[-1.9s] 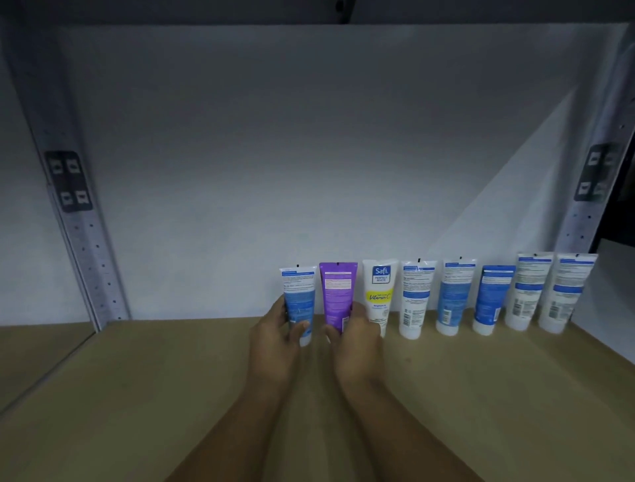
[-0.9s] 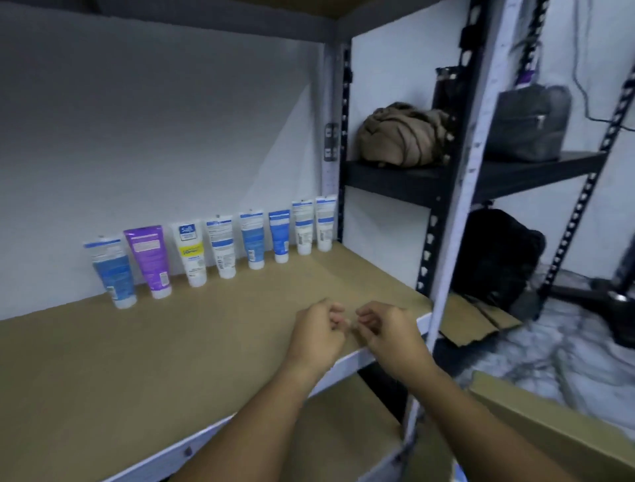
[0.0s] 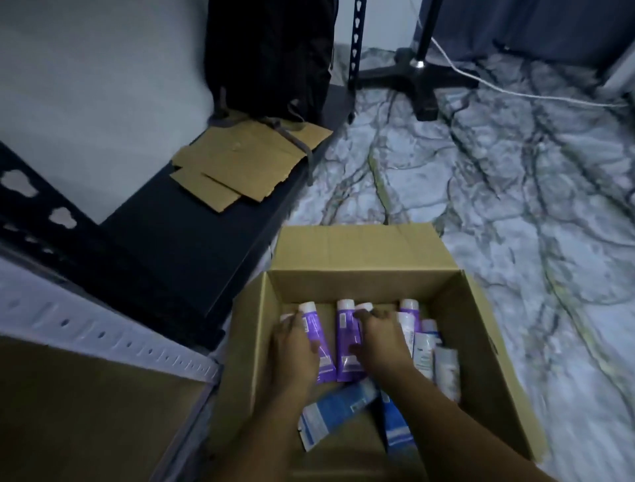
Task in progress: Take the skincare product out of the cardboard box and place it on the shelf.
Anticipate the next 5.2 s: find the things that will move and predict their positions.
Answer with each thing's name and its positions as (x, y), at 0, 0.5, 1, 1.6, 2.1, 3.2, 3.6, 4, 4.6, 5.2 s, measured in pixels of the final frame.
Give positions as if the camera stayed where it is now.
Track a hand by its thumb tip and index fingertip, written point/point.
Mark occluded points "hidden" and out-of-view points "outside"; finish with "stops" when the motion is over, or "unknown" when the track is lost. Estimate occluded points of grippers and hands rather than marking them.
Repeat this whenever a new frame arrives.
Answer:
purple tube: (317, 343) (316, 364) (328, 338) outside hidden hidden hidden hidden hidden hidden
purple tube: (347, 340) (352, 343) (370, 338) (232, 405) hidden hidden hidden hidden hidden hidden
left hand: (316, 337)/(303, 311) (325, 332)/(329, 326) (322, 347)/(331, 329) outside unknown
right hand: (356, 343)/(354, 317) (353, 335)/(356, 346) (373, 343)/(380, 338) (240, 380)/(255, 326) unknown

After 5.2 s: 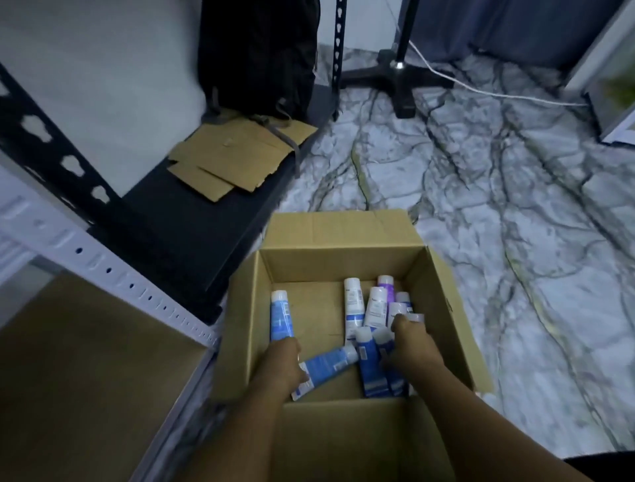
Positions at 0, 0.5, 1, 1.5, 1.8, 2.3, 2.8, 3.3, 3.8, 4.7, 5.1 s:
light blue and white tube: (323, 369) (323, 361) (300, 319) outside hidden hidden hidden hidden hidden hidden hidden
dark blue tube: (391, 360) (388, 360) (378, 317) (221, 295) hidden hidden hidden hidden hidden hidden hidden
left hand: (306, 377)/(300, 349) (307, 376)/(297, 353) (291, 315)/(294, 306) (101, 243)/(71, 212) unknown
right hand: (383, 353)/(390, 326) (390, 358)/(389, 339) (380, 328)/(389, 314) (250, 269)/(254, 220) unknown

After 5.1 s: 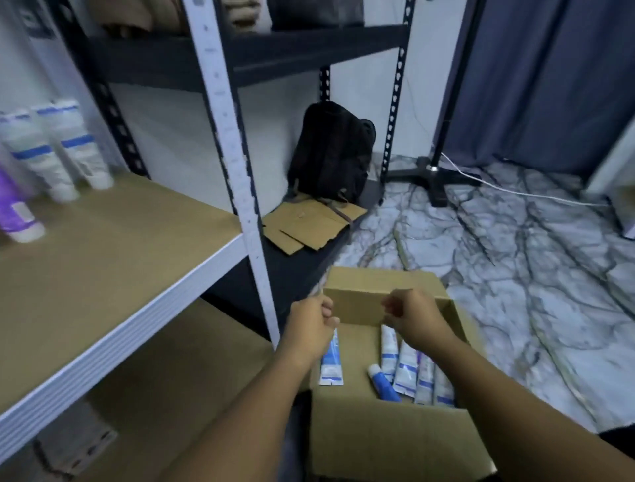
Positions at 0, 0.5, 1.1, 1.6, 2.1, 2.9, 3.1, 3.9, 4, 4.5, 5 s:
light blue and white tube: (331, 360) (334, 344) (365, 352) (333, 290) (114, 219) (9, 265) outside outside outside outside outside
dark blue tube: (383, 384) (386, 393) (406, 356) (374, 292) (176, 226) (71, 246) (50, 250) outside outside outside outside
left hand: (334, 318)/(333, 311) (349, 355)/(350, 353) (365, 350)/(366, 345) (334, 283)/(328, 273) (112, 198)/(89, 183) (43, 295)/outside (10, 302)/outside outside outside unknown
right hand: (389, 324)/(386, 314) (394, 404)/(403, 387) (409, 352)/(409, 352) (374, 278)/(379, 275) (180, 176)/(187, 167) (73, 245)/(92, 220) (54, 295)/(69, 245) outside outside outside outside

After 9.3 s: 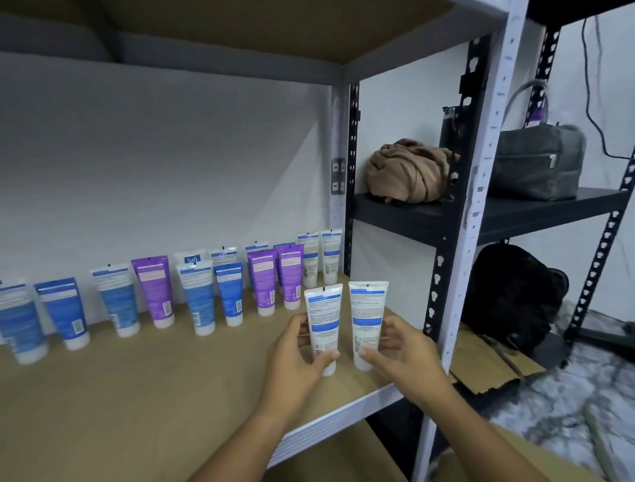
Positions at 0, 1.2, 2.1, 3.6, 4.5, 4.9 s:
white tube with blue stripes: (323, 327) (100, 330) (108, 315) stops
white tube with blue stripes: (367, 323) (155, 317) (149, 304) stops
white tube with blue stripes: hidden hidden hidden outside outside (489, 410)
white tube with blue stripes: hidden hidden hidden outside outside (518, 427)
left hand: (340, 350)/(323, 319) (117, 351)/(105, 322) (116, 351)/(100, 334) outside outside (492, 399)/(488, 383)
right hand: (359, 351)/(369, 325) (158, 344)/(159, 317) (159, 341)/(170, 317) outside outside (523, 393)/(529, 396)

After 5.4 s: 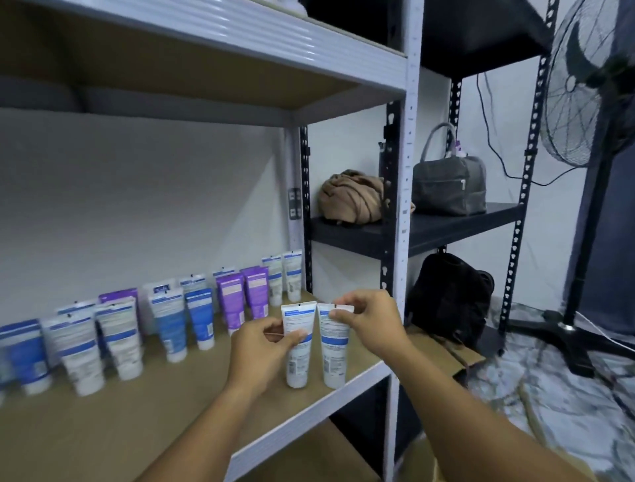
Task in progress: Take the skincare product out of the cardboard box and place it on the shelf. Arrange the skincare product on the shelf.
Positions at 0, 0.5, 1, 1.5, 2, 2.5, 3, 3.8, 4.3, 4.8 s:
white tube with blue stripes: (299, 343) (279, 346) (253, 346) (112, 382) outside outside outside hidden hidden hidden
white tube with blue stripes: (334, 344) (315, 341) (286, 339) (158, 366) outside outside outside hidden hidden hidden
left hand: (305, 332)/(299, 321) (287, 352)/(279, 335) (263, 360)/(257, 338) (126, 394)/(122, 368) outside outside outside (309, 386)/(313, 367) (512, 464)/(514, 447) outside
right hand: (332, 311)/(334, 307) (312, 332)/(323, 312) (276, 361)/(284, 333) (153, 394)/(156, 361) outside outside outside (311, 388)/(314, 384) outside outside

